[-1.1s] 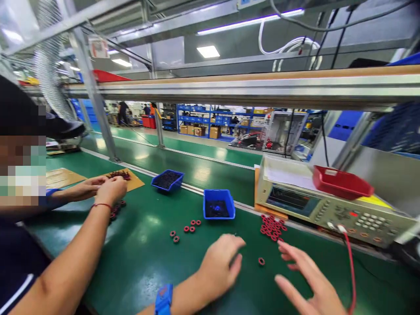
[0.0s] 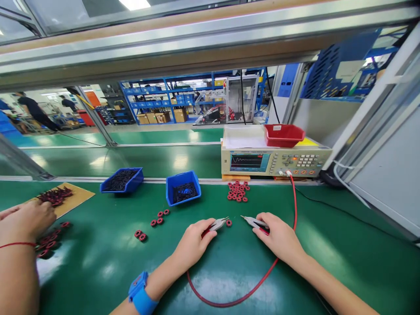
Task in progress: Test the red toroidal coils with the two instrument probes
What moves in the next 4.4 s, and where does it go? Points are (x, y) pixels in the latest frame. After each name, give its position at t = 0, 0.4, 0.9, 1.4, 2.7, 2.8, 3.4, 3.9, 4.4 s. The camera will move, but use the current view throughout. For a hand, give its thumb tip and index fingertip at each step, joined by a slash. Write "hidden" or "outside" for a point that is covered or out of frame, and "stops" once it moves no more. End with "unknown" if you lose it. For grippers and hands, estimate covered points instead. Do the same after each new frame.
red-handled test clip probe: (216, 226) (216, 226) (217, 230) (220, 232) (219, 232) (220, 232) (222, 238) stops
black-handled test clip probe: (255, 223) (254, 223) (244, 229) (256, 230) (251, 234) (251, 235) (245, 231) stops
red toroidal coil: (228, 222) (228, 222) (231, 228) (232, 227) (232, 227) (233, 228) (236, 235) stops
left hand: (216, 231)/(218, 223) (217, 233)/(219, 224) (218, 235)/(223, 228) (220, 240)/(224, 228) (220, 240)/(224, 229) (220, 241)/(224, 230) (223, 247)/(227, 233) stops
right hand: (257, 228)/(257, 226) (256, 228)/(256, 226) (248, 234)/(242, 226) (259, 232)/(255, 233) (255, 238)/(252, 239) (254, 238)/(251, 239) (249, 235)/(243, 229) stops

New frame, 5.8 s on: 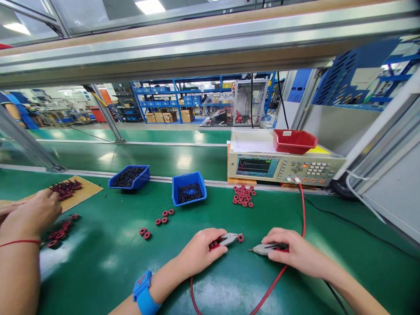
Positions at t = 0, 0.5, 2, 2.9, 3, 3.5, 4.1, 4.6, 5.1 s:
black-handled test clip probe: (266, 249) (255, 244) (254, 234) (259, 230) stops
left hand: (227, 250)/(231, 238) (227, 249)/(232, 237) (226, 241)/(229, 236) (228, 242)/(230, 236) (228, 241)/(230, 239) (228, 243)/(229, 241) (228, 242)/(230, 241) (227, 241)/(227, 245) (228, 242)/(226, 246)
right hand: (267, 250)/(261, 247) (259, 247)/(252, 243) (258, 238)/(252, 232) (260, 234)/(254, 231) (261, 235)/(255, 233) (261, 238)/(256, 238) (262, 240)/(257, 239) (262, 236)/(256, 237) (260, 236)/(256, 236)

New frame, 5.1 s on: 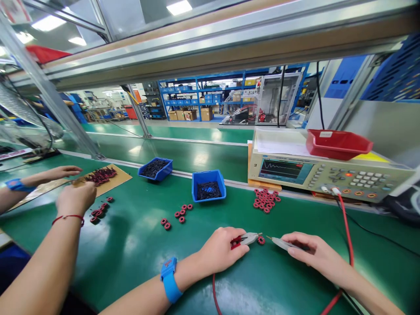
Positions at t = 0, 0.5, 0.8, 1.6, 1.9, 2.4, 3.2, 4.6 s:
black-handled test clip probe: (284, 244) (284, 244) (282, 243) (283, 240) (284, 239) (284, 242) (287, 247) (289, 253)
red toroidal coil: (261, 240) (261, 240) (261, 240) (254, 253) (256, 246) (256, 243) stops
left hand: (248, 248)/(245, 251) (246, 248)/(247, 248) (245, 247)/(244, 249) (253, 258)/(249, 243) (248, 254)/(248, 250) (247, 252)/(249, 249) stops

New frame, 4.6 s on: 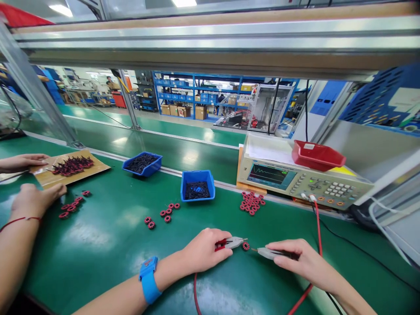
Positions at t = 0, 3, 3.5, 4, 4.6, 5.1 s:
red-handled test clip probe: (231, 243) (214, 269) (214, 269) (209, 264) (195, 270) (189, 277)
black-handled test clip probe: (270, 254) hidden (274, 213) (264, 197) (267, 242) (253, 227)
red toroidal coil: (245, 246) (177, 236) (177, 236) (177, 236) (177, 236) hidden
left hand: (232, 252)/(235, 249) (185, 287)/(195, 283) (215, 250)/(212, 236) (213, 271)/(203, 277) (197, 285)/(197, 266) (192, 287)/(196, 276)

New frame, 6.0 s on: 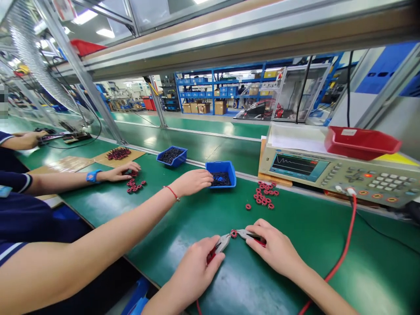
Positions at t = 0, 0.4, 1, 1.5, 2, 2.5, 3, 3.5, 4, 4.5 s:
black-handled test clip probe: (248, 235) (254, 240) (253, 239) (254, 238) (255, 238) (255, 241) (254, 241) (251, 236) stops
left hand: (223, 255)/(225, 256) (220, 255)/(222, 253) (221, 257)/(222, 252) (224, 256)/(226, 243) stops
right hand: (249, 237)/(243, 235) (254, 242)/(248, 242) (253, 241)/(249, 243) (255, 239)/(250, 240) (256, 241)/(250, 239) (255, 242)/(248, 242) (255, 243)/(249, 242) (251, 237)/(246, 238) stops

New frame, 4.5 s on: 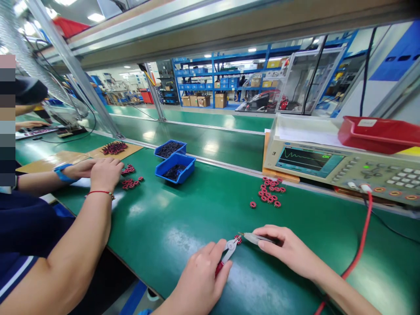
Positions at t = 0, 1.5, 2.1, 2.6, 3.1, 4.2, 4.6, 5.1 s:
red-handled test clip probe: (228, 250) (220, 224) (221, 217) stops
black-handled test clip probe: (256, 239) (253, 221) (252, 221) (251, 219) (251, 215) (250, 216) (248, 218) (247, 219)
red toroidal coil: (238, 239) (184, 207) stops
red toroidal coil: (253, 204) (236, 214) (234, 214) stops
left hand: (228, 263)/(231, 245) (222, 230)/(223, 234) (223, 223)/(224, 229) stops
right hand: (259, 241)/(251, 241) (253, 223)/(250, 221) (252, 224)/(247, 222) (251, 221)/(247, 222) (251, 216)/(247, 218) (249, 217)/(246, 218) (247, 220)/(243, 221) (246, 220)/(242, 222)

